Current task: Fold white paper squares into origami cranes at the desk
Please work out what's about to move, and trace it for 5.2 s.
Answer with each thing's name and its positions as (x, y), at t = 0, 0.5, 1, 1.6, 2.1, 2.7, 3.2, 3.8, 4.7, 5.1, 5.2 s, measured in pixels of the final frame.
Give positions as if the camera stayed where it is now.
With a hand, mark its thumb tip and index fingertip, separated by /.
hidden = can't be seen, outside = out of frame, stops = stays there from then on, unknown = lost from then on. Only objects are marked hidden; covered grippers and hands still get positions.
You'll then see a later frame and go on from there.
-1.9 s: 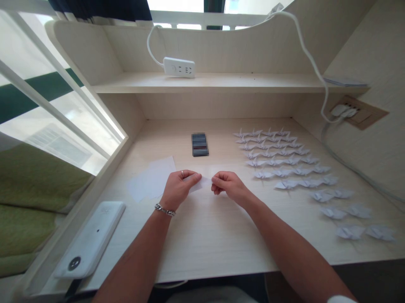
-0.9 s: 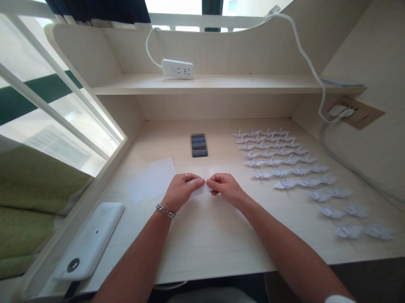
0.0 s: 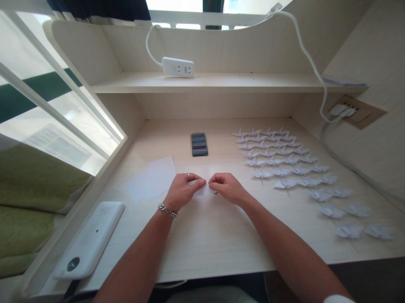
folded white paper square: (204, 189) (200, 183) (201, 194) (204, 188) (203, 194) (207, 186) (208, 178) (207, 184) (204, 192) (203, 189) (204, 188)
left hand: (206, 181)/(205, 185) (199, 176)/(197, 179) (205, 184)/(205, 189) (200, 179)/(201, 180) (204, 185)/(203, 190) (200, 178)/(200, 181) (204, 179)/(202, 179) (204, 182)/(204, 182) (206, 185)/(206, 183) (204, 182)/(203, 177) (205, 182)/(204, 177)
right hand: (210, 186)/(209, 189) (213, 180)/(212, 182) (211, 182)/(211, 185) (216, 175)/(216, 179) (210, 184)/(211, 188) (214, 176)/(216, 172) (215, 173)/(215, 178) (211, 178)/(212, 180) (206, 185)/(204, 183) (207, 185)/(207, 182) (207, 184)/(207, 180)

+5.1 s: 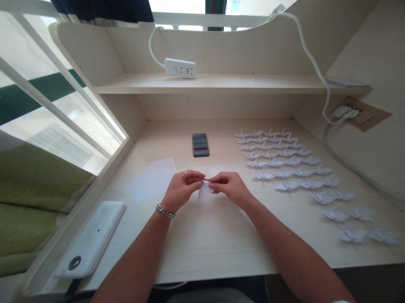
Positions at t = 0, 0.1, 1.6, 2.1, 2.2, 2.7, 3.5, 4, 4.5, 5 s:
folded white paper square: (204, 190) (205, 189) (204, 190) (205, 190) (205, 190) (203, 188) (205, 182) stops
left hand: (206, 183)/(205, 178) (206, 183)/(205, 177) (209, 182)/(206, 177) (208, 182)/(206, 179) (208, 181)/(205, 179) (203, 175)/(204, 173) (210, 184)/(207, 177) (209, 183)/(206, 176) stops
right hand: (209, 186)/(208, 182) (208, 184)/(209, 181) (207, 184)/(208, 184) (207, 184)/(207, 185) (207, 184)/(207, 185) (207, 182)/(207, 184) (208, 181)/(207, 181) (207, 180)/(206, 181) (214, 174)/(212, 178) (207, 181)/(208, 183)

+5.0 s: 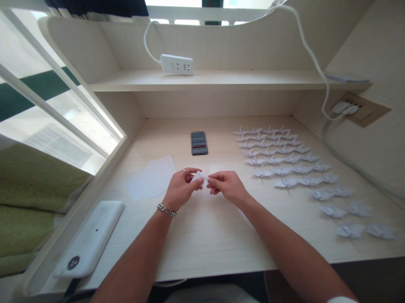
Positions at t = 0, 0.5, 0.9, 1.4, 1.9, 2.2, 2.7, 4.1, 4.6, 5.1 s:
folded white paper square: (201, 178) (200, 182) (201, 186) (200, 187) (201, 187) (201, 187) (202, 187) stops
left hand: (205, 179)/(202, 172) (205, 180)/(203, 177) (204, 177)/(202, 183) (204, 176)/(201, 184) (205, 176)/(204, 183) (205, 177)/(204, 183) (204, 178)/(201, 184) (204, 174)/(202, 181) (206, 174)/(206, 182) (207, 177)/(206, 182)

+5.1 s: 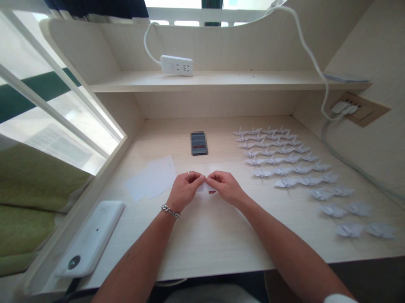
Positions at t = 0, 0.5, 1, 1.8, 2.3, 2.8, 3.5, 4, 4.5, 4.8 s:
folded white paper square: (204, 186) (203, 184) (192, 174) (215, 189) (215, 188) (205, 173) (202, 173) stops
left hand: (206, 176)/(205, 182) (204, 175)/(203, 180) (189, 166)/(188, 168) (206, 187)/(208, 192) (210, 185)/(209, 190) (207, 179)/(206, 179) (205, 176)/(204, 177) (203, 173)/(198, 174) stops
right hand: (205, 179)/(207, 184) (208, 179)/(209, 182) (213, 176)/(214, 179) (216, 172)/(216, 178) (215, 170)/(216, 173) (210, 178)/(208, 179) (209, 176)/(204, 177) (206, 179)/(204, 176) stops

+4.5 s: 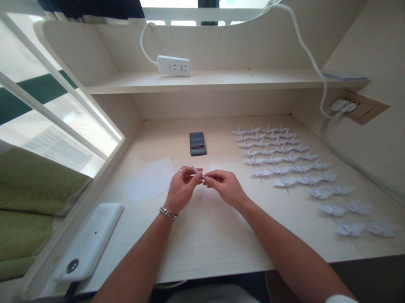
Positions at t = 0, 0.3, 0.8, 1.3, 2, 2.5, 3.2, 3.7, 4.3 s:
folded white paper square: (199, 173) (199, 173) (199, 173) (203, 173) (212, 181) (212, 187) (207, 176) (206, 172) (205, 179)
left hand: (202, 174)/(198, 175) (201, 174)/(197, 175) (204, 177)/(198, 175) (207, 180)/(201, 175) (201, 175)/(204, 175) (207, 183)/(205, 180) (201, 173)/(198, 174) (205, 178)/(200, 176) (207, 178)/(205, 173)
right hand: (205, 179)/(202, 178) (204, 179)/(202, 178) (204, 179)/(202, 180) (208, 178)/(207, 177) (214, 179)/(206, 177) (207, 183)/(207, 180) (210, 173)/(211, 170) (210, 172)/(213, 165) (208, 175)/(205, 167)

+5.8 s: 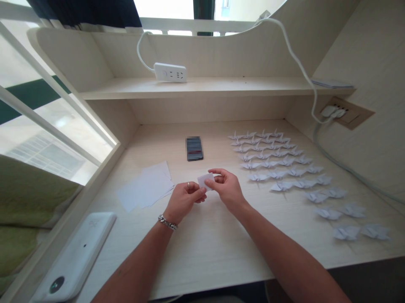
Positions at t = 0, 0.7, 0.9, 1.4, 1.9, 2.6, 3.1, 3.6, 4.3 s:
folded white paper square: (206, 181) (205, 185) (204, 186) (206, 182) (207, 180) (209, 185) (201, 176) stops
left hand: (208, 188)/(205, 195) (203, 184)/(199, 189) (200, 181)/(197, 186) (206, 187)/(202, 194) (208, 188)/(206, 195) (209, 190)/(206, 199) (203, 183)/(199, 193) (204, 183)/(202, 191) (201, 182)/(197, 192)
right hand: (205, 181)/(208, 171) (203, 184)/(209, 176) (201, 185)/(207, 177) (206, 181)/(213, 174) (207, 180)/(213, 173) (210, 176)/(215, 170) (202, 183)/(206, 176) (205, 182)/(210, 175) (214, 175)/(216, 168)

